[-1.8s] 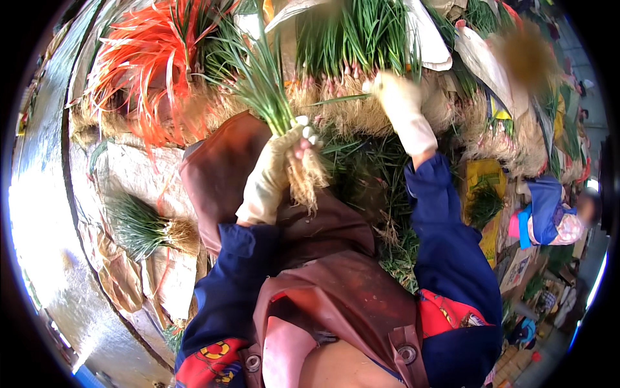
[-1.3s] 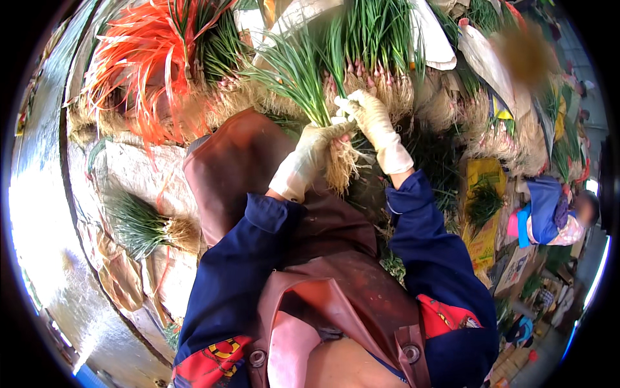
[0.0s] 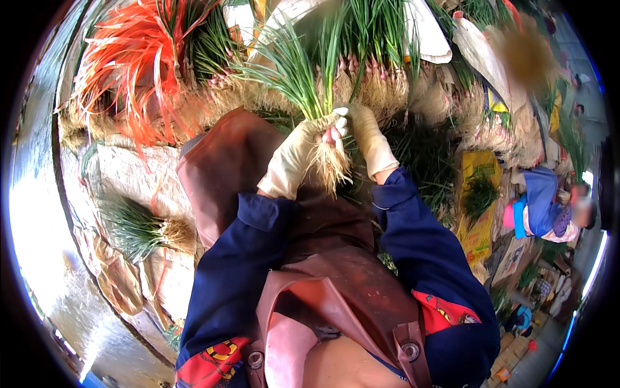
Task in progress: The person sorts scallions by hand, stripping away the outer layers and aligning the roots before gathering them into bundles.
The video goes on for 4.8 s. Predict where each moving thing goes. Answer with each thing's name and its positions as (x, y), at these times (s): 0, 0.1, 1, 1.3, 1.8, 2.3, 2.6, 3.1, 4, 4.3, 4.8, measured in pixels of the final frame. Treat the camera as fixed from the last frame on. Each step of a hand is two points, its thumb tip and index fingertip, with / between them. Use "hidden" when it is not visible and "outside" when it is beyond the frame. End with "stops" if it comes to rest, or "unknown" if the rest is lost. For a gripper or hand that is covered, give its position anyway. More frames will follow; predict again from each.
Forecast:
bunch of scallions: (318, 109) (310, 106) (320, 107) (311, 109) (304, 102) (319, 105) (339, 104) (317, 111) (299, 98) (314, 102) (283, 101)
left hand: (332, 116)/(343, 114) (323, 114)/(334, 106) (346, 117)/(344, 120) (326, 116)/(334, 122) (324, 109)/(329, 105) (337, 111)/(342, 116) (347, 121)/(362, 128) (324, 126)/(334, 126) (319, 106)/(327, 103) (336, 112)/(341, 114) (296, 114)/(303, 118)
right hand: (331, 112)/(326, 123) (338, 151)/(346, 154) (346, 89)/(345, 88) (361, 112)/(362, 112) (362, 74)/(364, 82) (340, 89)/(340, 91) (361, 99)/(359, 103) (337, 91)/(332, 94) (364, 43)/(368, 58) (340, 84)/(331, 86) (361, 115)/(366, 114)

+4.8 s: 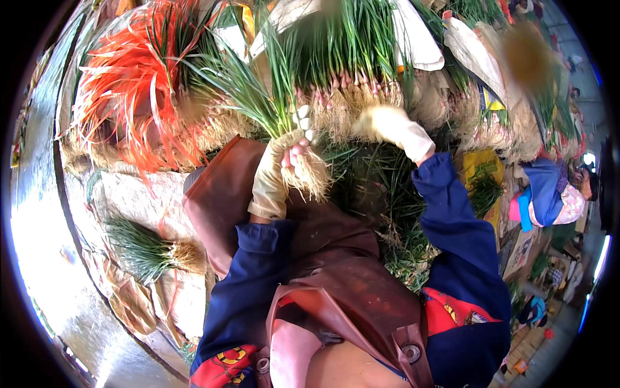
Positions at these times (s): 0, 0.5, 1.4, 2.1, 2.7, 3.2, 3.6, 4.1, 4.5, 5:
bunch of scallions: (281, 125) (306, 121) (300, 121) (308, 131) (296, 125) (322, 124) (313, 127) (302, 131) (311, 133) (297, 126)
left hand: (294, 137)/(302, 141) (326, 128)/(332, 132) (324, 127)/(334, 125) (318, 143)/(325, 145) (312, 130)/(320, 139) (331, 141)/(342, 138) (321, 139)/(325, 149) (315, 141)/(322, 146) (309, 138)/(322, 136) (308, 135)/(316, 136)
right hand: (360, 131)/(365, 129) (336, 101)/(335, 109) (355, 115)/(361, 115) (336, 125)/(334, 121) (371, 109)/(367, 115) (381, 107)/(362, 114) (340, 97)/(331, 111) (380, 154)/(385, 155) (334, 108)/(329, 110) (373, 123)/(382, 131)

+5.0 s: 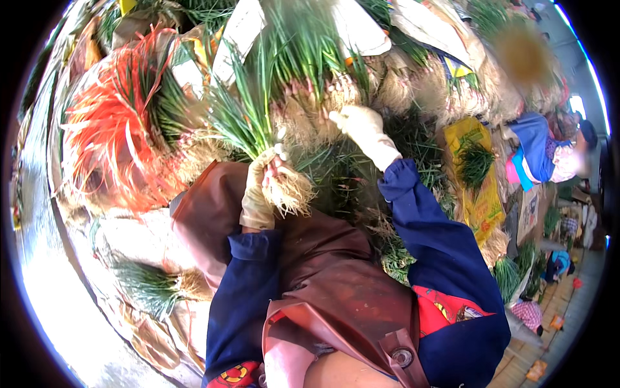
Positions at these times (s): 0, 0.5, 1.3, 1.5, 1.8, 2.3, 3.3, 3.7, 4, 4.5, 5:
bunch of scallions: (259, 143) (275, 141) (283, 143) (285, 143) (265, 156) (266, 149) (256, 146) (244, 146) (254, 139) (263, 137) (274, 130)
left hand: (271, 148)/(279, 147) (286, 147)/(295, 157) (301, 148)/(306, 156) (303, 148)/(309, 151) (285, 159)/(292, 159) (285, 152)/(294, 150) (270, 152)/(281, 142) (254, 149)/(264, 139) (269, 141)/(278, 128) (276, 141)/(289, 135) (294, 146)/(306, 152)
right hand: (332, 120)/(345, 125) (315, 102)/(315, 111) (319, 104)/(312, 113) (302, 104)/(302, 107) (364, 116)/(365, 116) (322, 119)/(333, 122) (367, 156)/(372, 143) (292, 95)/(307, 95) (303, 100)/(318, 95) (284, 108)/(279, 114) (311, 111)/(311, 115)

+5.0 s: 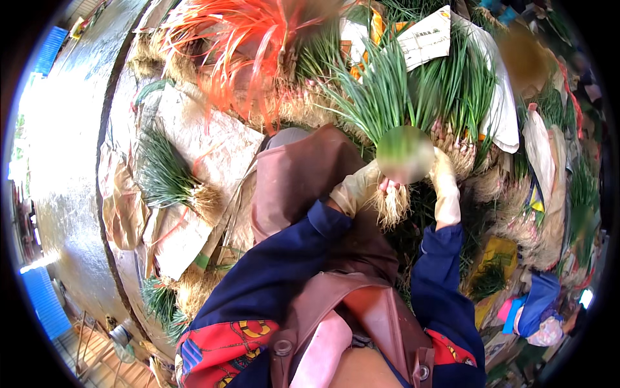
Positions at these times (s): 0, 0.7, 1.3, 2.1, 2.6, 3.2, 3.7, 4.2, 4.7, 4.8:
bunch of scallions: (390, 139) (393, 119) (377, 140) (383, 143) (385, 143) (380, 140) (372, 139) (376, 138) (376, 136) (371, 135)
single scallion with pink bulb: hidden (273, 1) (280, 65) stops
left hand: (396, 163)/(401, 175) (368, 188)/(369, 177) (385, 154)/(399, 148) (389, 154)/(400, 156) (395, 154)/(402, 157) (385, 151)/(397, 154) (376, 149)/(388, 150) stops
right hand: (432, 149)/(426, 152) (255, 15)/(274, 20) (427, 130)/(435, 140) (411, 128)/(408, 132) (414, 168)/(415, 170) (414, 139)/(403, 135) (418, 174)/(428, 180) (435, 161)/(432, 168) (422, 115)/(430, 124) (423, 114)/(424, 122)

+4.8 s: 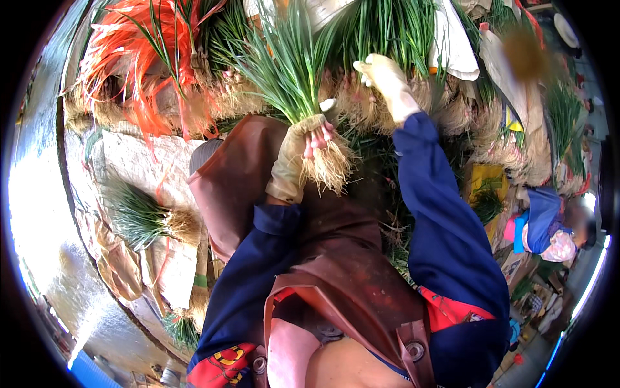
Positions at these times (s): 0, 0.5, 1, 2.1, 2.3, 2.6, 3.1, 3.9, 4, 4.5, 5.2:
bunch of scallions: (303, 107) (317, 115) (311, 109) (320, 112) (319, 115) (324, 115) (303, 111) (273, 92) (279, 90) (311, 104) (301, 97)
left hand: (316, 118)/(328, 109) (325, 124)/(338, 121) (306, 128)/(330, 115) (325, 122)/(343, 124) (325, 124)/(338, 130) (324, 124)/(337, 126) (301, 119)/(322, 113) (273, 112)/(305, 89) (280, 109)/(311, 88) (320, 116)/(332, 121) (310, 107)/(331, 99)
right hand: (359, 63)/(362, 71) (373, 100)/(377, 105) (345, 83)/(323, 85) (348, 102)/(353, 108) (350, 102)/(349, 98) (373, 84)/(364, 87) (362, 152)/(370, 151) (342, 78)/(356, 90) (336, 74)/(352, 85) (352, 119)/(349, 119) (369, 95)/(375, 99)

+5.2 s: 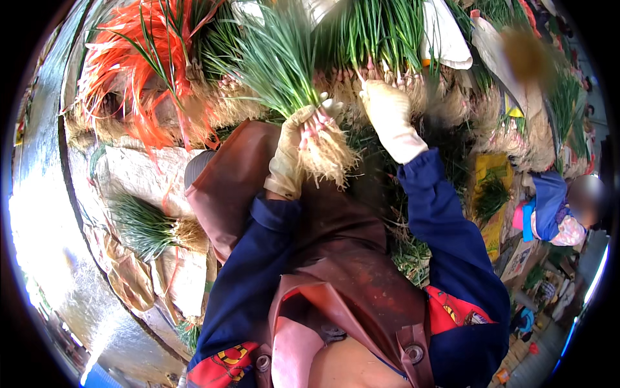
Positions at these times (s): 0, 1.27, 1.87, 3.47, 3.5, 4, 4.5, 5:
bunch of scallions: (298, 100) (309, 105) (318, 109) (322, 110) (321, 111) (319, 110) (316, 110) (308, 108)
left hand: (307, 110)/(328, 99) (310, 116)/(326, 112) (327, 117)/(340, 118) (326, 119)/(341, 130) (324, 120)/(340, 131) (320, 120)/(338, 120) (318, 121)/(342, 110) (308, 122)/(331, 107)
right hand: (367, 93)/(374, 97) (343, 94)/(341, 97) (338, 92)/(338, 93) (337, 92)/(339, 95) (335, 91)/(336, 94) (343, 92)/(337, 93) (352, 81)/(340, 89) (366, 160)/(373, 158)

